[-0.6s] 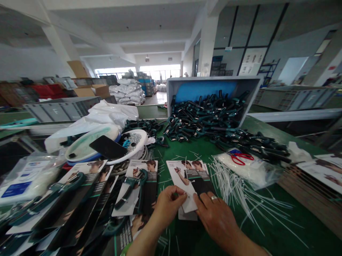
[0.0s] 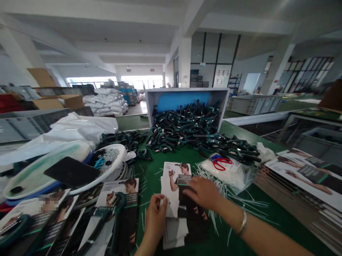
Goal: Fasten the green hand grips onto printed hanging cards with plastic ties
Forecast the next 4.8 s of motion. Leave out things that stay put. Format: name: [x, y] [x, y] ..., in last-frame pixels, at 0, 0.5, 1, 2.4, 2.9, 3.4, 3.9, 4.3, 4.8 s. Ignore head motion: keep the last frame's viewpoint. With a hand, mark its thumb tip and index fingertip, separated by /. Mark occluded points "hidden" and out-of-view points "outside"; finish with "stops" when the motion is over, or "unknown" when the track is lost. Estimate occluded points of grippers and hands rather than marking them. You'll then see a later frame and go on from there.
printed hanging card: [177, 189] [181, 188] [180, 191] [179, 204] stops
green hand grip: hidden [182, 135] hidden [182, 196] [180, 199] [180, 200] stops
white plastic tie: [174, 206] [184, 204] [185, 205] hidden hidden hidden hidden hidden hidden
white plastic tie: [177, 174] [182, 170] [180, 172] [181, 179] [180, 192] stops
left hand: [170, 197]/[166, 199] [173, 205]/[171, 199] [173, 206]/[173, 200] [181, 178]/[182, 176] [180, 191]/[183, 190] [180, 192]/[185, 192] [178, 192]/[183, 191] [178, 193]/[184, 192] [180, 195]/[183, 193]
right hand: [188, 188]/[189, 183] [179, 136]/[182, 133] unknown

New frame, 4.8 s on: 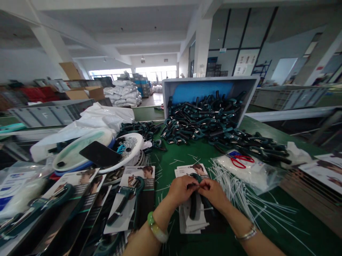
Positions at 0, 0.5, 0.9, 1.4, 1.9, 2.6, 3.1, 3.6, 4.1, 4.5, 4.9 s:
printed hanging card: [196, 197] [192, 190] [192, 191] [197, 196] [196, 200] [194, 195] [194, 195] [194, 195] [194, 190] [195, 196] [197, 194]
green hand grip: [196, 194] [195, 199] [194, 187] [197, 190] [194, 196] [191, 192] [191, 192] [191, 192] [190, 187] [192, 189] [192, 188]
white plastic tie: hidden hidden hidden hidden [178, 206] [185, 205] [185, 206] [184, 205] [187, 199] [182, 202] [184, 199]
white plastic tie: [198, 184] [197, 176] hidden hidden hidden hidden hidden hidden hidden hidden hidden
left hand: [196, 187]/[199, 186] [196, 188]/[200, 189] [192, 193]/[193, 186] [198, 193]/[197, 188] [174, 198]/[173, 197] [180, 207]/[184, 206] [180, 208]/[185, 206] [183, 208]/[186, 206] [184, 208]/[185, 199] [177, 203]/[176, 201] [182, 198]/[178, 196]
right hand: [199, 189]/[200, 190] [196, 188]/[193, 188] [198, 196]/[196, 199] [200, 204]/[200, 210] [199, 216]/[195, 216] [190, 207]/[186, 206] [191, 209]/[186, 208] [188, 207]/[184, 205] [191, 193]/[189, 196] [192, 215]/[185, 218] [191, 209]/[189, 214]

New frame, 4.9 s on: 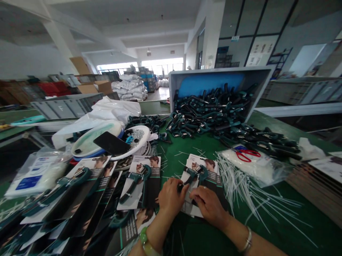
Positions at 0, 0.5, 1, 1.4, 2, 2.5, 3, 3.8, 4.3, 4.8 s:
printed hanging card: [201, 183] [201, 181] [200, 182] [201, 182] [206, 186] [206, 187] [202, 185] [203, 187] [134, 167] [129, 172]
green hand grip: [197, 178] [196, 177] [197, 178] [199, 179] [203, 179] [204, 181] [199, 181] [202, 182] [128, 165] [125, 172]
red scissors: [246, 154] [246, 154] [243, 154] [224, 200] [224, 195] [226, 199] [209, 195] [228, 179] [248, 172] [269, 166]
left hand: [186, 186]/[183, 184] [185, 188]/[183, 187] [187, 189]/[184, 187] [195, 187]/[195, 187] [196, 185]/[195, 187] [190, 180]/[191, 182] [187, 183]/[185, 184] [188, 186]/[187, 182] [117, 179]/[114, 174] [113, 188]/[106, 183]
right hand: [195, 195]/[192, 200] [221, 163]/[220, 163] [239, 157]/[238, 151] [223, 201]/[214, 191] [213, 189]/[216, 193] [217, 199]/[218, 198] [204, 203]/[204, 194] [219, 179]/[216, 176] [252, 160]/[249, 161] [220, 162]/[221, 161]

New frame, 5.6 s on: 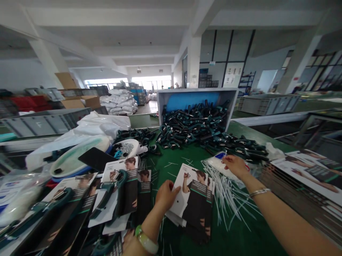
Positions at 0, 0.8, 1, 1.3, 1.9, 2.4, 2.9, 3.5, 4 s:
printed hanging card: [192, 196] [188, 188] [188, 189] [187, 187] [182, 180] [181, 180] [179, 182] [186, 187] [187, 187]
white plastic tie: [218, 161] [203, 180] [205, 181] [205, 180] [204, 179] [203, 179] [196, 184] [192, 185] [199, 178]
left hand: [178, 186]/[174, 187] [188, 193]/[184, 182] [189, 194]/[185, 183] [189, 194]/[180, 181] [189, 193]/[176, 180] [186, 193]/[173, 181] [183, 188]/[171, 181] [186, 192]/[181, 181] [186, 192]/[182, 182]
right hand: [223, 159]/[223, 161] [207, 172]/[209, 175] [206, 177]/[208, 180] [206, 177]/[208, 180] [206, 176]/[208, 180] [204, 175]/[207, 179] [196, 182]/[197, 185] [192, 181]/[194, 184] [198, 177]/[201, 180]

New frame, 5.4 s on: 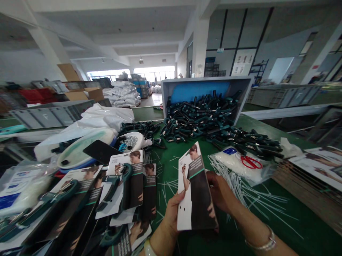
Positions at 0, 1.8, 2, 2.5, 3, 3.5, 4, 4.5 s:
printed hanging card: [193, 189] [203, 186] [201, 186] [201, 189] [194, 183] stops
left hand: [187, 191]/[193, 182] [194, 192]/[196, 183] [194, 192]/[195, 183] [196, 193]/[196, 186] [190, 185]/[187, 179] [187, 194]/[183, 179] stops
right hand: [201, 178]/[197, 182] [215, 167]/[203, 166] [224, 167]/[209, 159] [201, 184]/[198, 185] [223, 172]/[225, 173] [237, 174]/[243, 184] [228, 188]/[233, 193] [231, 184]/[233, 191]

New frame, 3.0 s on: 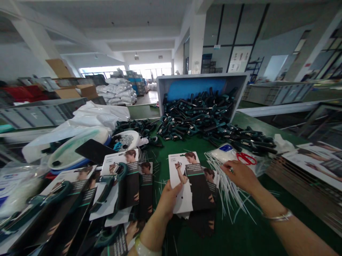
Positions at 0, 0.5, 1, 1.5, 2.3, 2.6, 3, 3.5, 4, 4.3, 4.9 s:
printed hanging card: [189, 181] [187, 181] [189, 182] [188, 182] [189, 181] [186, 176] [186, 176] [195, 183] [195, 185] [194, 184] [196, 179]
white plastic tie: hidden hidden [226, 183] [224, 180] [206, 175] [205, 178] [203, 179] [205, 180] [208, 177] [208, 186] [204, 189]
left hand: [185, 182]/[183, 176] [183, 191]/[178, 176] [183, 189]/[176, 176] [183, 190]/[177, 176] [189, 193]/[184, 181] [189, 191]/[182, 178] [189, 191]/[182, 178] [195, 206]/[195, 192] [198, 206]/[200, 202] [197, 205]/[198, 202] [195, 191]/[190, 197]
right hand: [218, 168]/[220, 169] [232, 170]/[237, 180] [223, 184]/[228, 188] [226, 180]/[228, 187] [202, 175]/[204, 178] [203, 178]/[206, 181] [199, 180]/[201, 183] [199, 186]/[203, 189] [214, 173]/[212, 176] [210, 179]/[209, 177] [214, 201]/[209, 187]

